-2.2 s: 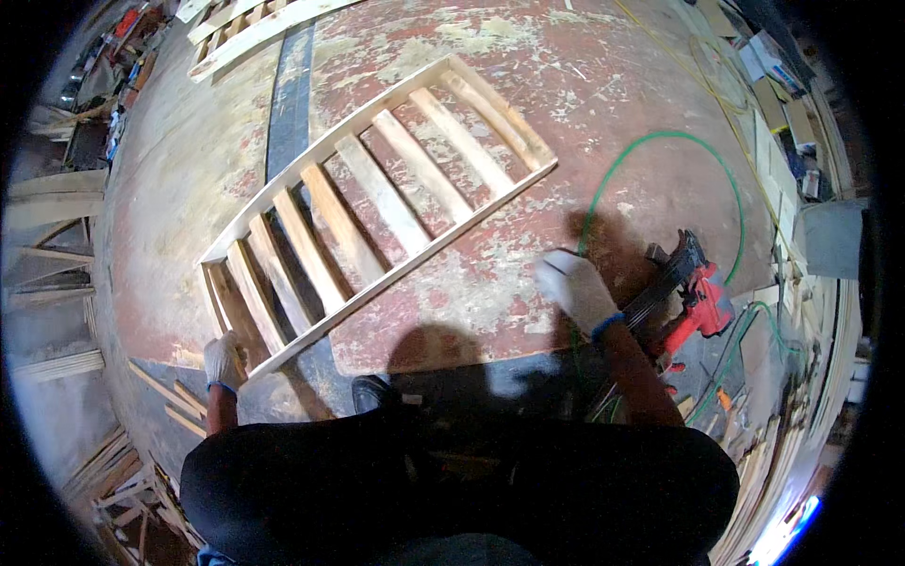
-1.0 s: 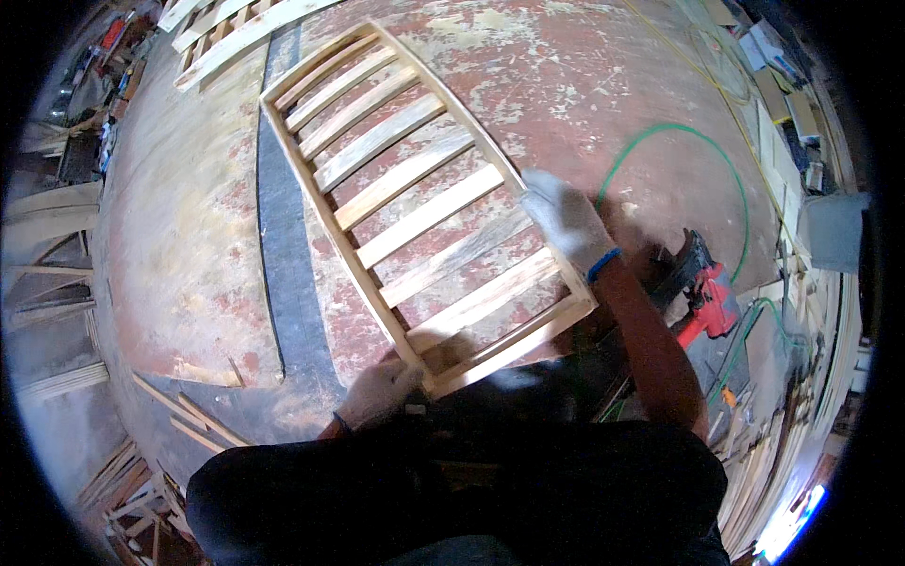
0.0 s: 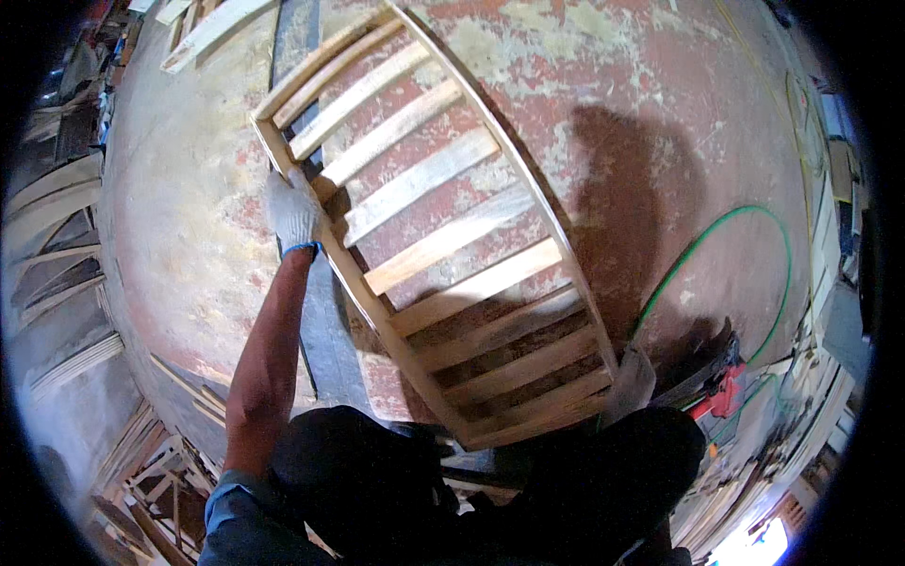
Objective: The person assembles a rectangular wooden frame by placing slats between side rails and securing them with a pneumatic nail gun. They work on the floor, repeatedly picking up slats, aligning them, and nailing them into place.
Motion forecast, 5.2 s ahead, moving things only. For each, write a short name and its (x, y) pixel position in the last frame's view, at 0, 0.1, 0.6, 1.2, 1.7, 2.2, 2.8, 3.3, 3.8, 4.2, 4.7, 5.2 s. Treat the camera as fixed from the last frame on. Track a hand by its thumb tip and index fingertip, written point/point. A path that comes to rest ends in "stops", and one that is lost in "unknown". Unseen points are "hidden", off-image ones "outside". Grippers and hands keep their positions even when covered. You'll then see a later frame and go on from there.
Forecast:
slatted wooden frame: (438, 233) (439, 220) (482, 205) (473, 197) (486, 200) (497, 223) (487, 205) stops
left hand: (293, 169)/(288, 184) (291, 161)/(289, 176) (339, 105)/(328, 117) (343, 115)/(334, 127) (344, 105)/(337, 118) (367, 237)/(372, 232) (382, 339)/(387, 310) outside/(353, 564) outside unknown
right hand: (632, 348)/(625, 345) (632, 343)/(622, 339) (634, 343)/(634, 339) (632, 357)/(627, 355) (638, 350)/(634, 345) (657, 342)/(646, 332) (669, 360)/(666, 342) outside outside (651, 559)/(633, 555) (684, 561)/(693, 537) (755, 474)/(733, 463)

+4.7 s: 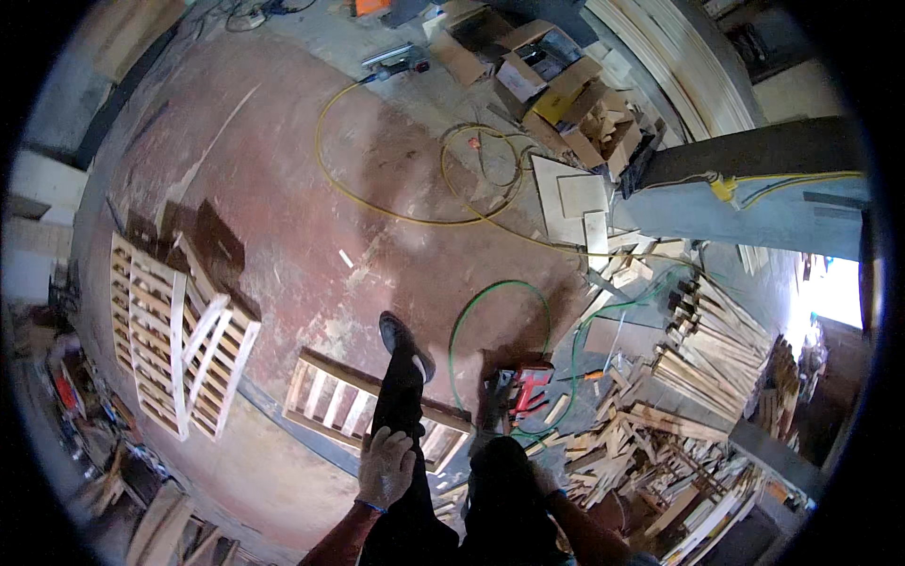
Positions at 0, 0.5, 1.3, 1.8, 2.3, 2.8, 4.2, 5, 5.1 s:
strip of metal staples: hidden hidden hidden (543, 59) (523, 44) (517, 128) (649, 379) (555, 509) (538, 538)
left hand: (415, 455)/(413, 443) (384, 397)/(385, 384) (543, 61)/(535, 57) (537, 64)/(534, 50) (517, 48)/(510, 43) (517, 130)/(512, 129) (651, 386)/(644, 377) (554, 513)/(553, 508) (536, 542)/(534, 537)
right hand: (524, 476)/(524, 465) (512, 439)/(504, 437) (492, 345)/(485, 347) (401, 246)/(396, 255) (338, 230)/(337, 239) (332, 246)/(333, 251) (494, 353)/(494, 331) (489, 463)/(490, 447) (502, 470)/(500, 455)

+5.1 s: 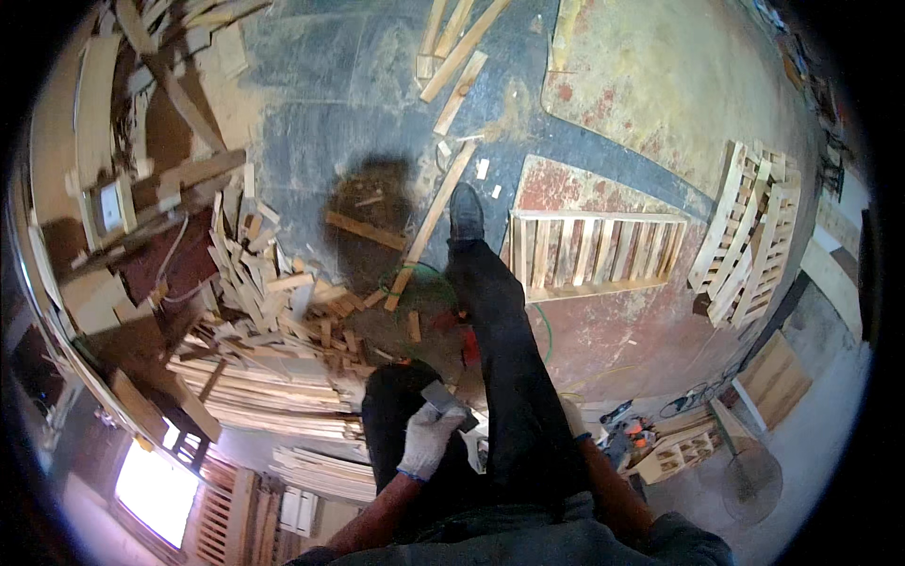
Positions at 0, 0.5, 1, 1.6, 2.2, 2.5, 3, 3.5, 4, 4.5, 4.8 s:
red pneumatic nail gun: (468, 344) (468, 344) (468, 344) (468, 344) (468, 344) (468, 344) (468, 344) (468, 344) (481, 338) (541, 293) (550, 265)
strip of metal staples: (450, 406) (391, 352) (275, 314) (273, 373) (301, 376) (458, 308) (516, 223) (530, 198) (505, 195) (532, 203) (525, 199)
left hand: (459, 414)/(460, 406) (398, 367)/(389, 365) (286, 318)/(280, 328) (286, 384)/(278, 384) (314, 398)/(303, 384) (463, 327)/(454, 319) (512, 223)/(504, 222) (530, 200)/(530, 198) (503, 197)/(502, 195) (533, 207)/(532, 206) (527, 201)/(527, 199)
right hand: (542, 402)/(540, 394) (487, 382)/(475, 381) (377, 408)/(370, 401) (376, 450)/(367, 445) (296, 442)/(283, 454) (373, 372)/(358, 373) (488, 230)/(481, 224) (489, 317)/(485, 321) (479, 337)/(479, 334) (537, 290)/(532, 285) (550, 265)/(541, 262)

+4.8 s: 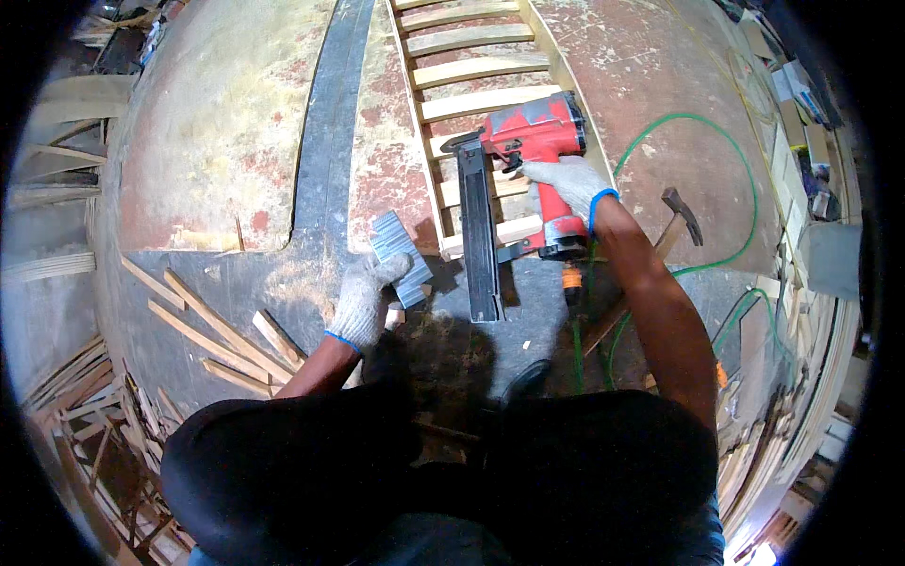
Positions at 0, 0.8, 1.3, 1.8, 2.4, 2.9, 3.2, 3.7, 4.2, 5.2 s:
strip of metal staples: (400, 259) (517, 261) (505, 316) (510, 301) (521, 260) (519, 252) (510, 249) (500, 264) (486, 240) (467, 178)
left hand: (399, 256)/(403, 253) (396, 227)/(400, 234) (445, 178)/(451, 155) (459, 162)/(458, 149) (459, 164)/(459, 155) (478, 324)/(476, 294) (476, 329)/(475, 287) (476, 327)/(475, 294) (479, 325)/(483, 294) (493, 308)/(483, 297)
right hand: (524, 165)/(531, 179) (508, 251)/(500, 266) (504, 333)/(493, 338) (505, 319)/(498, 323) (518, 269)/(503, 280) (517, 265)/(503, 280) (511, 261)/(502, 278) (511, 279)/(509, 271) (502, 272)/(501, 258) (393, 218)/(399, 217)

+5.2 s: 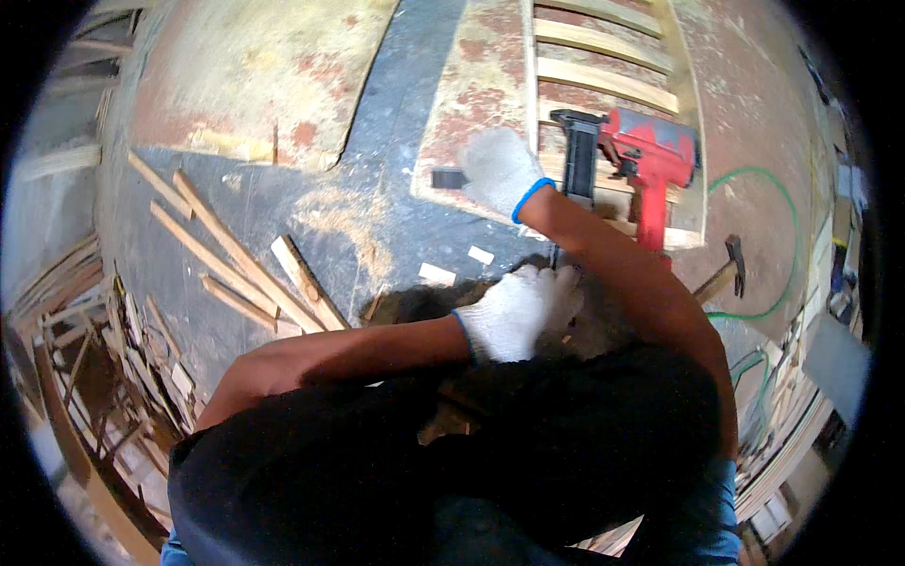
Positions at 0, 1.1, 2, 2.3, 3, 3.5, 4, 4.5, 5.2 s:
red pneumatic nail gun: (632, 163) (625, 171) (624, 171) (625, 172) (640, 168) (635, 176) (626, 172) (673, 220) (691, 375)
strip of metal staples: (455, 180) (601, 316) (609, 262) (614, 261) (634, 241) (634, 241) (634, 241) hidden hidden
left hand: (563, 303)/(553, 286) (537, 316)/(549, 281) (539, 319)/(550, 283) (547, 321)/(560, 284) (590, 371)/(614, 338) (540, 267)/(535, 278) (543, 287)/(549, 292) (546, 347)/(537, 346) (538, 74)/(513, 88)
right hand: (474, 168)/(479, 168) (579, 332)/(588, 305) (598, 284)/(596, 267) (598, 275)/(593, 258) (596, 221)/(611, 213) (551, 269)/(562, 246) (643, 173)/(653, 189) (686, 247)/(670, 245) (657, 394)/(695, 387)

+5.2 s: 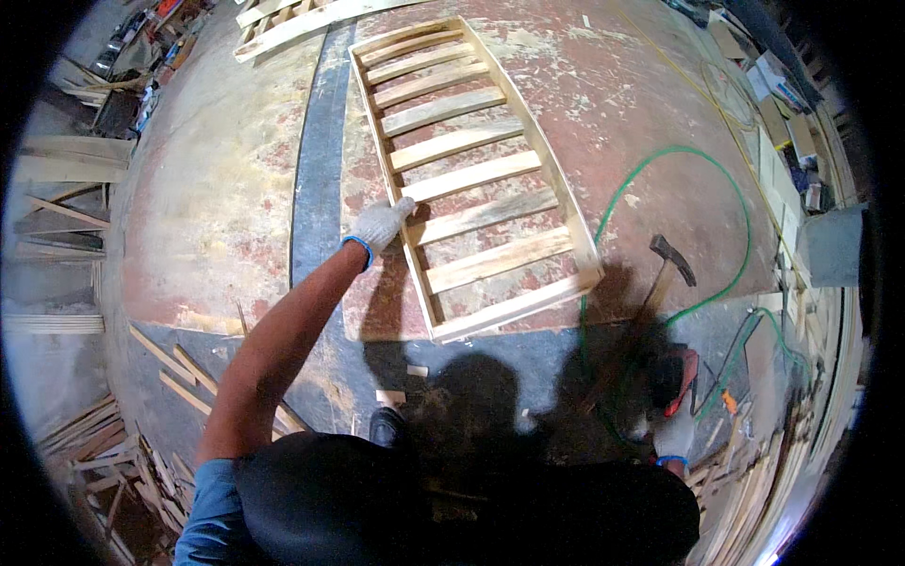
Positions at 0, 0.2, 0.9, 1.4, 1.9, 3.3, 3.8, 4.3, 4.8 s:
slatted wooden frame: (467, 163) (460, 162) (384, 233) (342, 255) (362, 253) (367, 256) (348, 254) stops
left hand: (410, 201)/(402, 218) (402, 193)/(393, 209) (353, 282)/(350, 292) (355, 321)/(351, 322) (352, 325)/(353, 316) (242, 312)/(240, 310) (224, 406)/(224, 405) (240, 413)/(239, 424) (247, 396)/(247, 405)
right hand: (655, 414)/(692, 386) (643, 411)/(680, 387) (509, 337)/(508, 344) (522, 285)/(527, 279) (527, 279)/(533, 274) (556, 193)/(575, 189) (632, 207)/(636, 203) (604, 238)/(602, 239) (602, 256)/(597, 268)

